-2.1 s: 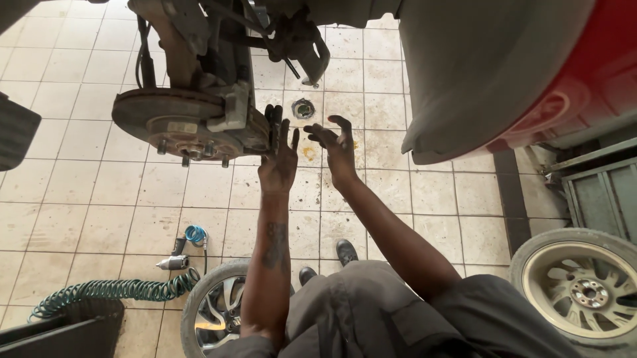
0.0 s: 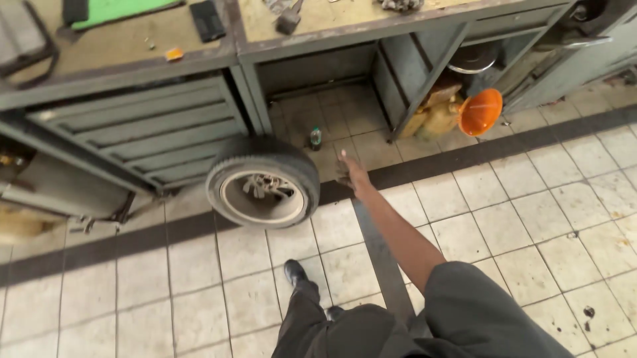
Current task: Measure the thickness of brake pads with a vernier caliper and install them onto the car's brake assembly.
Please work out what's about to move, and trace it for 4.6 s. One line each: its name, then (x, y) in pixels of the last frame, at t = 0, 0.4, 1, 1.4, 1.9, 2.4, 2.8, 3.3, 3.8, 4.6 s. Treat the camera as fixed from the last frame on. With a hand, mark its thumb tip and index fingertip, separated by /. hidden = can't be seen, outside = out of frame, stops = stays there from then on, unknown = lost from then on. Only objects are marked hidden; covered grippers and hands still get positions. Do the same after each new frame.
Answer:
crumpled grey-white rag: (400, 4) (400, 4) (357, 32) (220, 129) (194, 225) (207, 261) outside outside outside outside
small orange grease sachet: (174, 54) (174, 54) (174, 54) (174, 54) (157, 65) (172, 169) outside outside outside outside
right hand: (343, 153)/(337, 158) (384, 24)/(389, 30) (364, 16)/(358, 26) (255, 115)/(235, 117) (161, 80)/(152, 64) (173, 152)/(184, 156) outside outside outside outside

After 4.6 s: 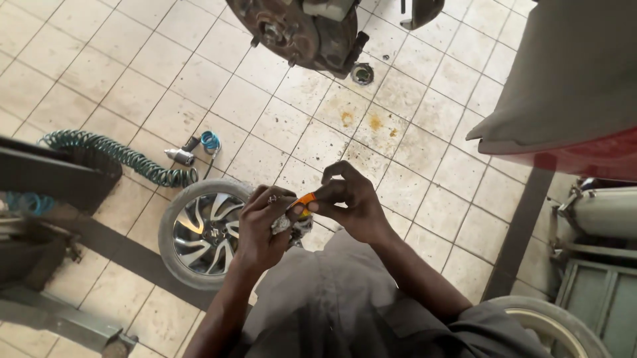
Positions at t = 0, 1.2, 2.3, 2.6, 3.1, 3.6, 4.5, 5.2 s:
crumpled grey-white rag: (294, 227) (285, 192) (254, 192) (258, 190) (260, 189) (256, 191) (260, 184) (350, 193)
small orange grease sachet: (305, 202) (306, 169) (279, 172) (285, 169) (286, 170) (283, 170) (289, 162) (446, 229)
left hand: (298, 209)/(297, 200) (291, 183)/(291, 172) (266, 171)/(264, 170) (271, 170)/(269, 169) (273, 168)/(271, 168) (267, 169)/(267, 169) (271, 163)/(270, 165) (368, 192)/(363, 186)
right hand: (312, 206)/(325, 184) (305, 179)/(301, 168) (329, 26)/outside (329, 35)/outside (353, 47)/outside (369, 21)/outside (387, 27)/outside (432, 232)/(447, 227)

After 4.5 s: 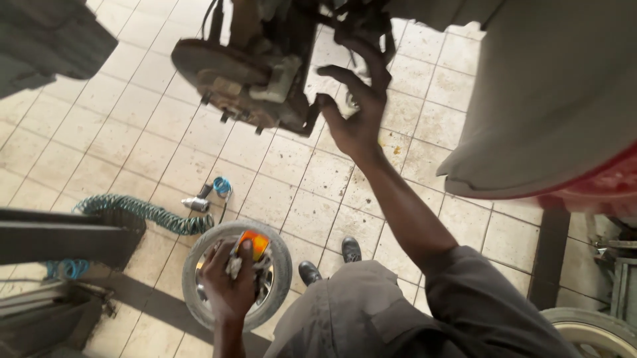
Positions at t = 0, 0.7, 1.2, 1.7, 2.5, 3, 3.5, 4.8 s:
crumpled grey-white rag: (237, 266) (334, 248) (401, 275) (465, 300) (293, 322) (297, 251) (340, 151) (324, 138)
small orange grease sachet: (255, 245) (444, 266) outside outside hidden hidden hidden hidden
grey metal brake caliper housing: (368, 35) (368, 35) (368, 35) (368, 35) (368, 35) (331, 58) (326, 80) (319, 65)
left hand: (244, 242)/(245, 242) (353, 243)/(347, 238) unknown
right hand: (323, 99)/(322, 71) (433, 267)/(450, 257) outside outside (365, 309)/(348, 293) (347, 65)/(362, 42) (348, 82)/(352, 72) (318, 81)/(308, 80)

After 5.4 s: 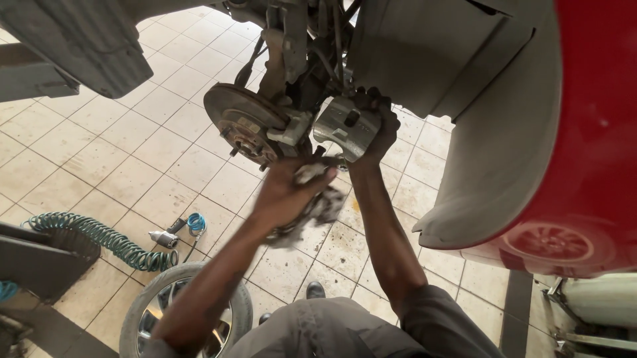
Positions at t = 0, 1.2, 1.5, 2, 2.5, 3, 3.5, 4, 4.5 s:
crumpled grey-white rag: (311, 205) (282, 125) (279, 123) (277, 123) (276, 127) (284, 129) (238, 187) (232, 298) (274, 314)
grey metal brake caliper housing: (346, 126) (346, 129) (337, 134) (329, 135) (326, 137) (312, 137) (310, 130) stops
left hand: (331, 172)/(329, 162) (293, 146)/(328, 90) (292, 143)/(334, 97) (293, 150)/(334, 98) (316, 143)/(332, 99) (335, 125)/(331, 99) (242, 155)/(230, 158) (222, 270)/(214, 272) (280, 290)/(270, 291)
right hand: (384, 105)/(375, 108) (382, 100)/(371, 108) (377, 113)/(361, 117) (368, 118)/(355, 104) (354, 100)/(345, 95) (363, 119)/(348, 100) (344, 135)/(338, 123) (318, 144)/(312, 135) (330, 209)/(336, 201)

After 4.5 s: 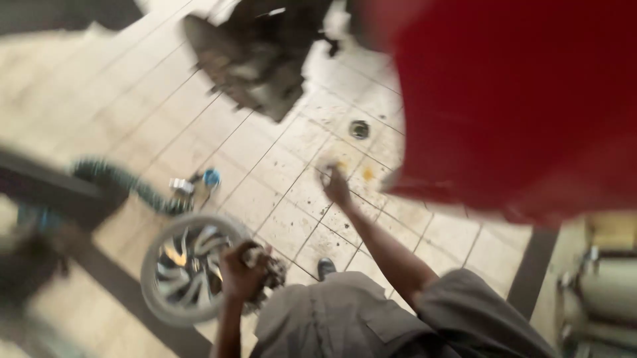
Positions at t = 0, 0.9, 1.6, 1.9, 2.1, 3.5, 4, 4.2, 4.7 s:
crumpled grey-white rag: (263, 271) hidden hidden hidden hidden (289, 181) (290, 171) stops
small metal bolt: hidden hidden outside outside (526, 318) hidden hidden (268, 131) hidden
right hand: (322, 173)/(328, 165) outside outside outside (521, 325)/(520, 317) (268, 125)/(263, 119) (271, 115)/(273, 126) (270, 106)/(270, 116) (258, 113)/(262, 126)

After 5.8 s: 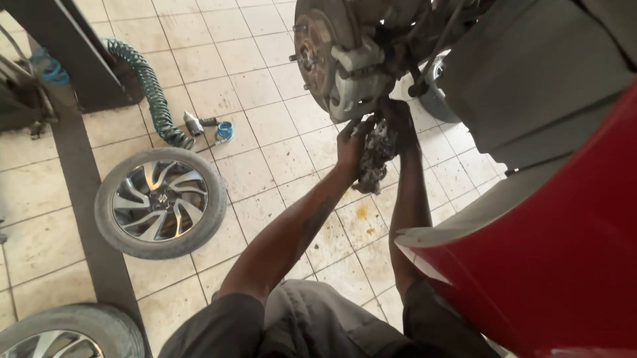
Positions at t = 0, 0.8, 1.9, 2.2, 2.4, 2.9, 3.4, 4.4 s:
crumpled grey-white rag: (373, 157) (375, 159) (375, 157) (374, 160) (374, 165) (376, 161) (372, 167) (396, 272)
left hand: (367, 125)/(368, 114) (363, 128)/(360, 115) (368, 127)/(368, 116) (365, 129)/(363, 116) (362, 131)/(359, 117) (368, 131)/(362, 114) (365, 133)/(360, 117) (383, 242)/(401, 265)
right hand: (382, 101)/(375, 112) (380, 104)/(375, 109) (382, 105)/(379, 110) (379, 109)/(376, 107) (379, 107)/(377, 99) (379, 103)/(375, 110) (377, 108)/(371, 110) (400, 273)/(419, 267)

